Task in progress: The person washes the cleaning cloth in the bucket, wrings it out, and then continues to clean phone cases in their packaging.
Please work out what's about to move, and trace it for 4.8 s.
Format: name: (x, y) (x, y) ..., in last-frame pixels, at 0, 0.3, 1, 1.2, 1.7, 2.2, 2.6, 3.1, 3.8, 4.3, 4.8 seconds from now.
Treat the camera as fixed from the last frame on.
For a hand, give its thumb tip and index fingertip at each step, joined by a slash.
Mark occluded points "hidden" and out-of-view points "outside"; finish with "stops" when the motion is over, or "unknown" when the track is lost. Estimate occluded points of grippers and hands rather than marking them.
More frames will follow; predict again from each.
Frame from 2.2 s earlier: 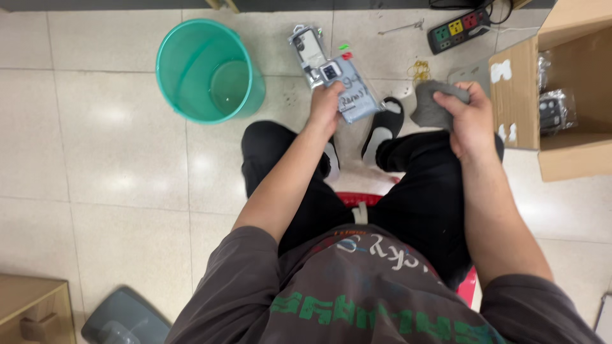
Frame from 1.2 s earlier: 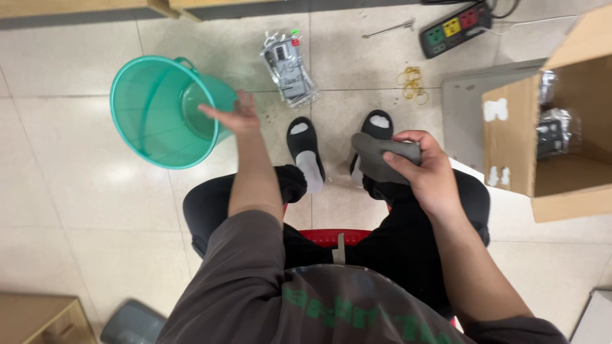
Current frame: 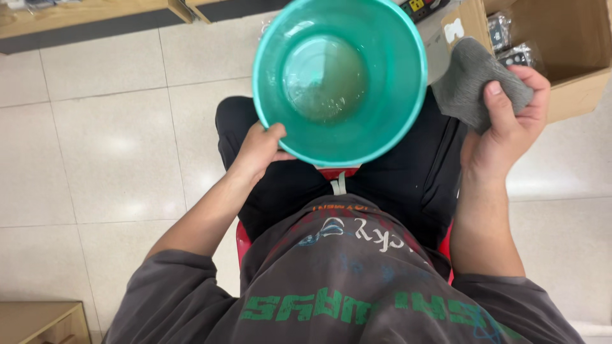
teal plastic bucket: (338, 79) (350, 109) (336, 95) (324, 93) (343, 100) (355, 98) (360, 101) (365, 101) (359, 99) stops
gray cleaning cloth: (478, 84) (472, 101) (322, 48) (346, 73) (304, 115) (327, 107) (327, 117) (327, 110) (326, 116) (348, 93) (344, 99)
left hand: (283, 136)/(294, 128) (291, 145)/(301, 138) (300, 148)/(299, 136) (298, 152)/(290, 132) (305, 156)/(298, 132) (306, 153)/(300, 135) (306, 152)/(298, 133) (305, 152)/(301, 130) (298, 134)/(282, 96) (358, 90)/(338, 90) (328, 69)/(324, 77)
right hand: (495, 90)/(518, 81) (491, 100)/(518, 87) (354, 64)/(332, 48) (363, 105)/(367, 109) (315, 129)/(316, 121) (333, 112)/(355, 100) (345, 129)/(352, 116) (353, 85)/(370, 70) (344, 125)/(358, 127) (365, 79)/(353, 86) (355, 92)/(365, 93)

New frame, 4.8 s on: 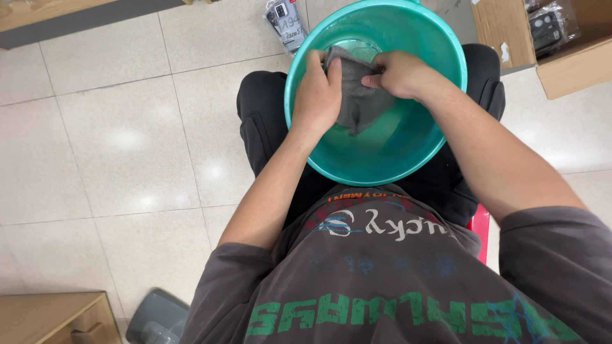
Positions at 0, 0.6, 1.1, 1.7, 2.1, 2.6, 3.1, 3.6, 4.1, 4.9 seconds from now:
gray cleaning cloth: (356, 94) (343, 79) (355, 108) (352, 81) (364, 95) (366, 94) (371, 91) (343, 97) (361, 100) (397, 85)
left hand: (337, 64)/(333, 73) (336, 74)/(325, 65) (337, 74)/(324, 76) (334, 65)/(342, 82) (350, 61)/(360, 89) (362, 81)/(370, 77) (357, 73)/(377, 86) (318, 70)/(349, 87) (324, 54)/(361, 92) (384, 110)/(392, 115)
right hand: (365, 85)/(375, 85) (337, 121)/(338, 113) (349, 100)/(359, 96) (348, 81)/(366, 82) (344, 54)/(348, 71) (355, 60)/(355, 78) (360, 50)/(367, 72) (323, 93)/(341, 92) (349, 62)/(347, 84) (364, 35)/(367, 62)

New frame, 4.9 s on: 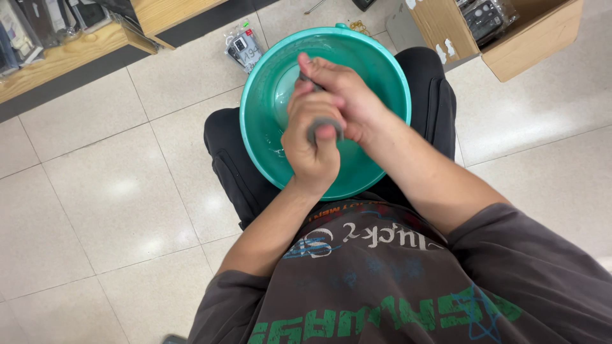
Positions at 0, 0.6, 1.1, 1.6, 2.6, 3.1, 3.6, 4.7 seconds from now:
gray cleaning cloth: (320, 115) (324, 116) hidden hidden (310, 89) (332, 106) (340, 107) (307, 107)
left hand: (325, 133)/(341, 132) (385, 174)/(352, 178) (375, 152)/(350, 155) (370, 161)/(348, 161) (264, 97)/(251, 87) (312, 119)/(304, 109) (321, 115)/(319, 108) (292, 82)/(321, 88)
right hand: (305, 60)/(315, 84) (288, 108)/(309, 110) (302, 109)/(310, 117) (309, 126)/(318, 134) (320, 49)/(318, 67) (327, 93)/(339, 88) (327, 128)/(327, 120) (292, 129)/(325, 138)

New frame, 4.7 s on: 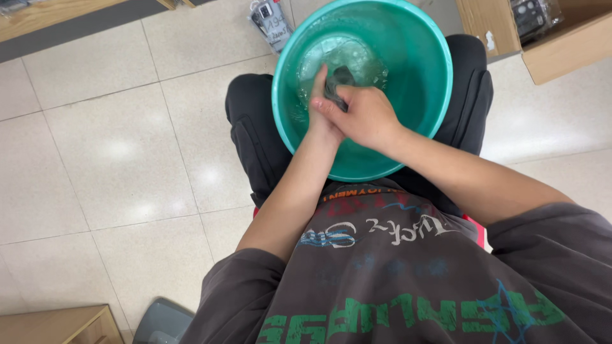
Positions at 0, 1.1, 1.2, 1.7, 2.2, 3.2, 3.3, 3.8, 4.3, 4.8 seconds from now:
gray cleaning cloth: (337, 86) (339, 93) (337, 97) (309, 90) (319, 87) (319, 96) (310, 100) (308, 84) (340, 106) (325, 108)
left hand: (325, 58)/(352, 69) (319, 72)/(308, 76) (318, 77)/(299, 84) (302, 68)/(317, 74) (309, 72)/(327, 79) (304, 77)/(310, 96) (305, 79)/(318, 92) (303, 84)/(323, 88) (327, 84)/(325, 103) (309, 73)/(321, 90)
right hand: (319, 106)/(350, 121) (348, 76)/(361, 64) (342, 91)/(359, 63) (309, 88)/(322, 106) (325, 80)/(338, 110) (311, 78)/(322, 95) (314, 93)/(320, 112) (297, 106)/(318, 120) (356, 82)/(355, 64) (312, 94)/(321, 106)

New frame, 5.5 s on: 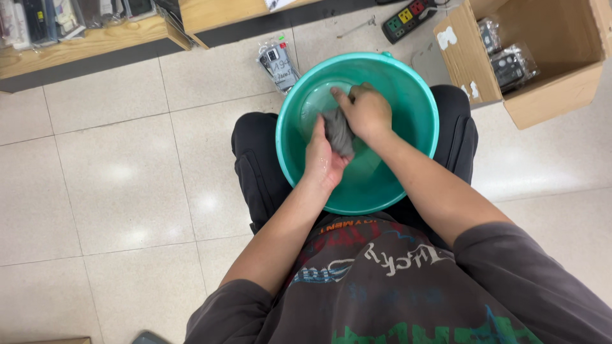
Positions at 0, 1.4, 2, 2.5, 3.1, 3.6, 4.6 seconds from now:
gray cleaning cloth: (338, 132) (332, 132) (322, 129) (339, 138) (333, 138) (323, 141) (332, 138)
left hand: (325, 117)/(339, 130) (316, 121)/(318, 130) (317, 120)/(320, 131) (324, 113)/(338, 122) (327, 131)/(316, 146) (317, 121)/(328, 128) (320, 132)/(312, 141)
right hand: (335, 97)/(353, 111) (333, 103)/(355, 103) (320, 131)/(339, 138) (329, 103)/(349, 115) (333, 139)/(350, 135) (317, 162)/(327, 153) (335, 138)/(350, 136)

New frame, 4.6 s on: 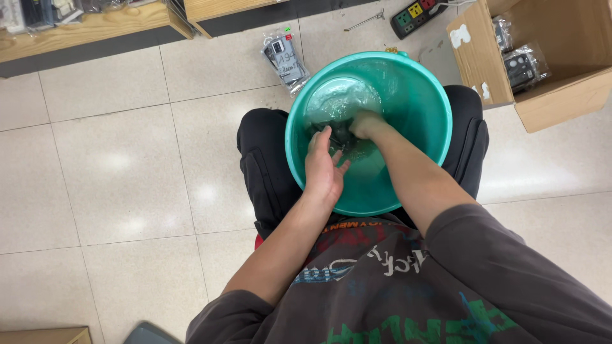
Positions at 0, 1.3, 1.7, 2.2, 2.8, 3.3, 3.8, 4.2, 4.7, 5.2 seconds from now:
gray cleaning cloth: (339, 135) (338, 137) (337, 142) (348, 128) (362, 109) (377, 96) (402, 102) (395, 116) hidden hidden
left hand: (329, 129)/(319, 137) (326, 126)/(316, 136) (317, 123)/(328, 130) (328, 104)/(350, 123) (342, 93)/(335, 80) (367, 85)/(362, 71) (409, 128)/(420, 132) (419, 171)/(416, 174) (406, 202)/(382, 183) (404, 177)/(374, 170)
right hand: (341, 134)/(356, 132) (358, 144)/(363, 137) (333, 162)/(335, 146) (347, 109)/(352, 115) (384, 94)/(384, 92) (394, 85)/(399, 83) (380, 83)/(367, 72) (362, 116)/(343, 108) (339, 138)/(337, 146) (357, 127)/(361, 138)

